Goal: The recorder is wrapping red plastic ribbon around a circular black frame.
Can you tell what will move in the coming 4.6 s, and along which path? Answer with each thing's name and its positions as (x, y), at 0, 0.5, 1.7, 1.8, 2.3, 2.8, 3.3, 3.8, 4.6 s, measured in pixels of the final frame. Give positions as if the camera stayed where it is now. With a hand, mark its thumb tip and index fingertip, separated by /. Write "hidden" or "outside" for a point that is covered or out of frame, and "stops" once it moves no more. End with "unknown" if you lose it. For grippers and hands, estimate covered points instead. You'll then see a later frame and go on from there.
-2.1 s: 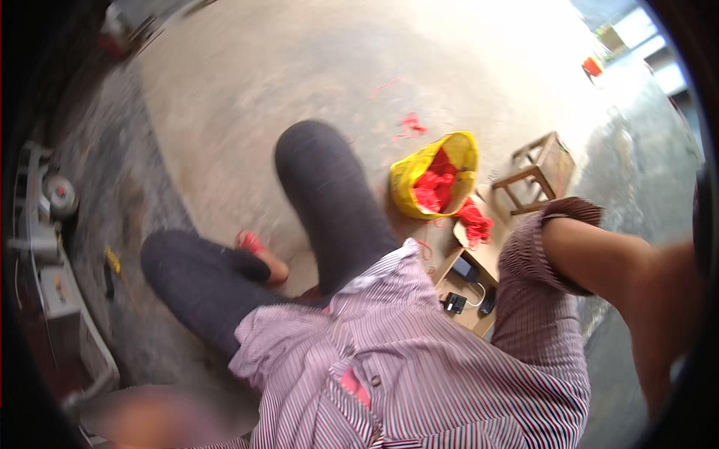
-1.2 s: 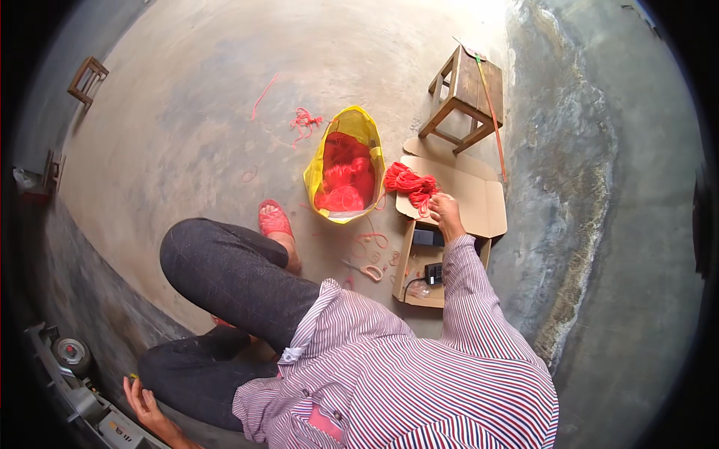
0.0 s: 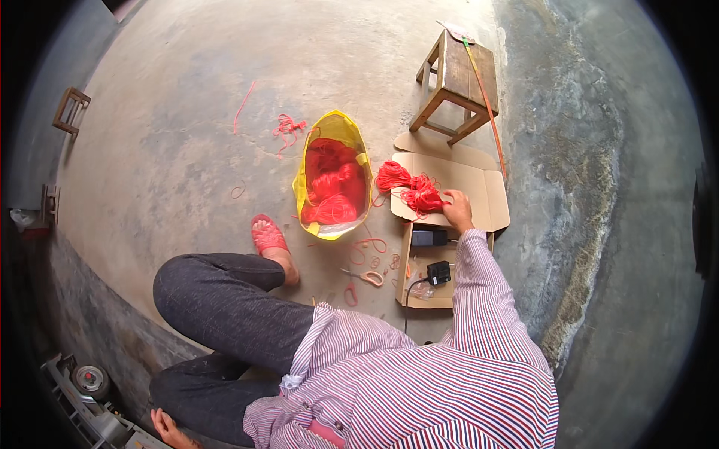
red plastic ribbon bundle: (409, 185) (408, 184) (468, 174) (466, 173) (321, 284) (257, 332) (262, 347) (219, 323) (168, 278)
left hand: (163, 413)/(155, 409) (169, 425)/(163, 420) (160, 400)/(155, 395) (161, 403)/(155, 397) (331, 311)/(308, 274) (249, 318)/(262, 305) (257, 349)/(275, 305) (190, 448)/(185, 430) (374, 418)/(375, 419)
right hand: (444, 200)/(444, 195) (415, 190)/(416, 184) (479, 162)/(480, 157) (479, 162)/(477, 157) (332, 287)/(317, 248) (423, 189)/(433, 171) (264, 356)/(227, 323) (213, 209)/(221, 237) (152, 260)/(158, 258)

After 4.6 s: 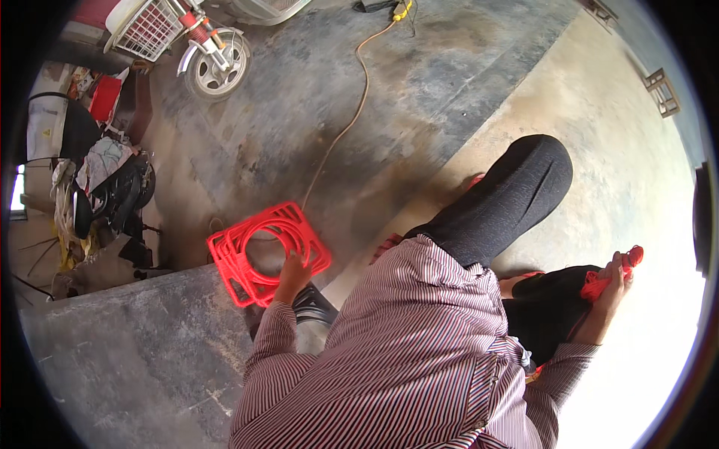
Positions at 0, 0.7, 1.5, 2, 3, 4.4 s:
red plastic ribbon bundle: (610, 275) (609, 278) (604, 277) (603, 280) (606, 284) (627, 229)
black plastic frame with circular ring: (301, 314) (297, 328) (282, 323) (309, 294) (493, 79) (606, 132)
left hand: (309, 262)/(304, 260) (307, 341)/(297, 332) (261, 318)/(251, 307) (248, 273)/(237, 260) (433, 197)/(412, 184) (553, 176)/(575, 137)
right hand: (617, 255)/(615, 261) (616, 257)/(615, 262) (608, 263)/(608, 264) (599, 269)/(602, 274) (608, 272)/(606, 265) (627, 214)/(616, 208)

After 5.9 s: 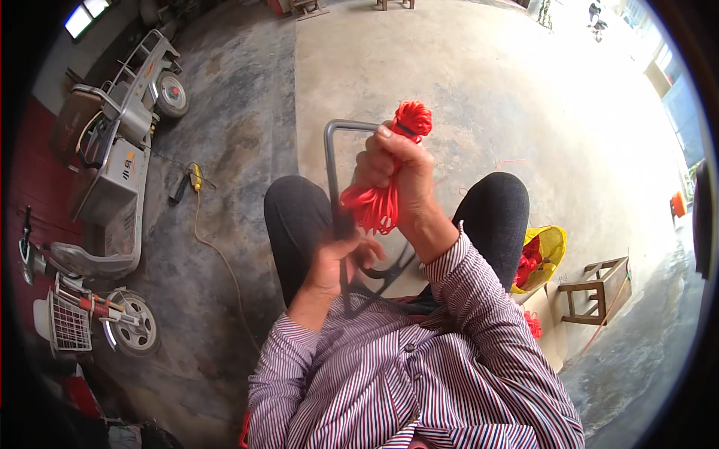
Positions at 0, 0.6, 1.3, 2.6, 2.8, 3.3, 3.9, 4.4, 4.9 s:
red plastic ribbon bundle: (391, 168) (454, 196) (420, 234) (426, 240) (412, 246) (371, 263) (359, 275) (358, 250) (378, 241)
black plastic frame with circular ring: (368, 219) (337, 234) (327, 240) (345, 227) (317, 216) (355, 235) (349, 238) (364, 237) (374, 236)
left hand: (356, 231)/(367, 225) (334, 260)/(333, 240) (330, 267)/(327, 249) (311, 242)/(314, 221) (303, 242)/(311, 236) (320, 262)/(315, 244) (324, 256)/(317, 251) (334, 265)/(330, 259) (342, 258)/(338, 254)
right hand: (382, 129)/(394, 146) (444, 163)/(444, 175) (400, 236)/(409, 234) (409, 229)/(409, 229) (393, 235)/(395, 234) (348, 269)/(347, 264) (339, 287)/(336, 280) (333, 253)/(333, 250) (364, 241)/(357, 224)

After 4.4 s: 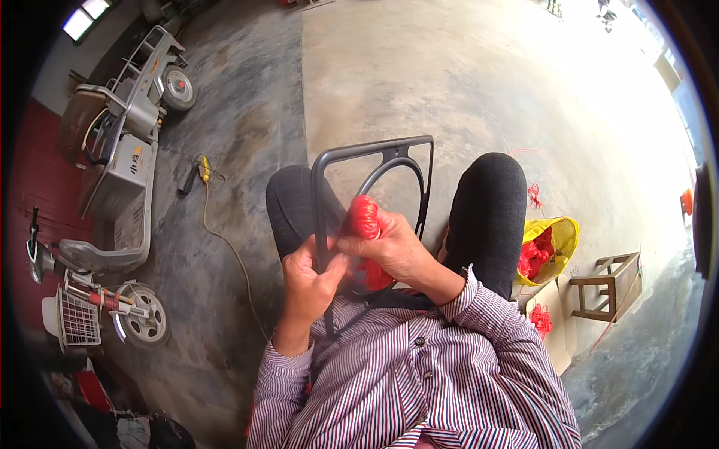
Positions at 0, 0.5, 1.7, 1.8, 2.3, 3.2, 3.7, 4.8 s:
red plastic ribbon bundle: (367, 238) (389, 229) (367, 249) (366, 200) (525, 249) (381, 226) (373, 243) (393, 250)
black plastic frame with circular ring: (374, 224) (384, 223) (401, 236) (400, 235) (389, 228) (399, 222) (406, 232) (398, 230)
left hand: (343, 253)/(339, 247) (351, 246)/(347, 241) (355, 277)/(369, 255) (359, 279)/(366, 267) (348, 259)/(346, 250) (368, 252)/(370, 228) (364, 280)/(376, 246) (364, 257)/(364, 250)
right hand: (341, 241)/(342, 238) (374, 229)/(367, 211) (367, 209)/(351, 211) (387, 182)/(370, 179) (568, 231)/(538, 217) (376, 216)/(375, 196) (372, 192)/(353, 208) (378, 261)/(384, 239)

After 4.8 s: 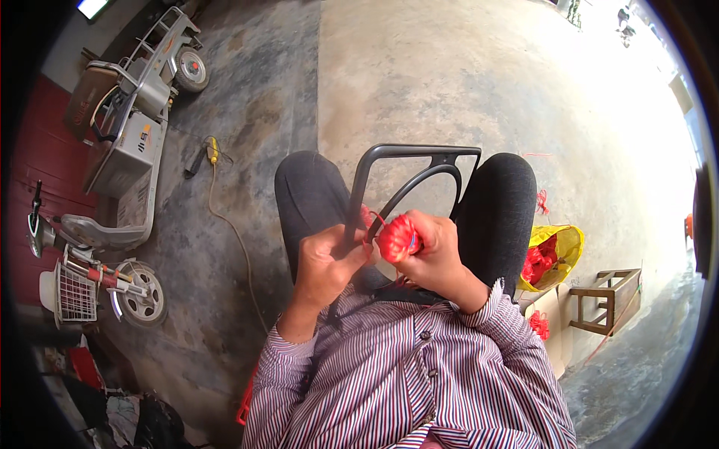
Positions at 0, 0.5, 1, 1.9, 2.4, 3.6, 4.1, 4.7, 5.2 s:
red plastic ribbon bundle: (400, 242) (500, 292) (454, 241) (407, 241) (418, 245) (399, 243) (398, 243) (415, 243) (437, 257)
black plastic frame with circular ring: (407, 222) (393, 217) (400, 221) (403, 221) (401, 220) (406, 222) (409, 221) (402, 222) (390, 220)
left hand: (370, 247)/(370, 241) (346, 245)/(345, 239) (358, 244)/(356, 234) (365, 248)/(370, 231) (363, 253)/(363, 232) (368, 249)/(367, 237) (364, 261)/(373, 238) (369, 243)/(360, 236) (357, 238)/(348, 230)
right hand: (384, 253)/(392, 231) (502, 321)/(490, 302) (429, 253)/(436, 234) (390, 246)/(384, 220) (400, 253)/(400, 244) (374, 241)/(381, 239) (371, 240)/(379, 240) (395, 239)/(397, 233) (417, 255)/(427, 256)

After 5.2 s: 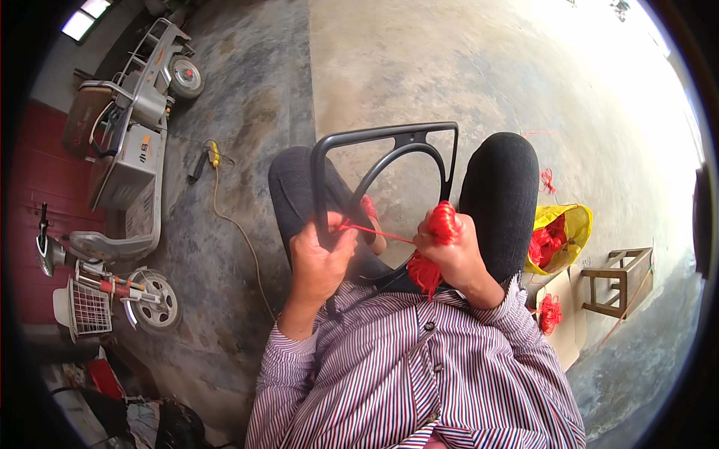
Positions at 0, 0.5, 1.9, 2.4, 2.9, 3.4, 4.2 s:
red plastic ribbon bundle: (435, 245) (427, 233) (381, 195) (505, 237) (522, 204) (363, 217) (366, 218)
black plastic frame with circular ring: (385, 209) (388, 205) (401, 213) (391, 210) (378, 209) (374, 210) (385, 208)
left hand: (353, 229)/(344, 221) (348, 223)/(346, 227) (358, 251)/(363, 220) (334, 233)/(338, 230) (322, 213)/(331, 218) (313, 220)/(345, 227) (327, 212)/(357, 226)
right hand: (414, 243)/(425, 243) (395, 226)/(402, 209) (397, 164)/(386, 168) (545, 183)/(512, 175) (557, 169)/(539, 171) (361, 236)/(356, 214) (363, 233)/(369, 212)

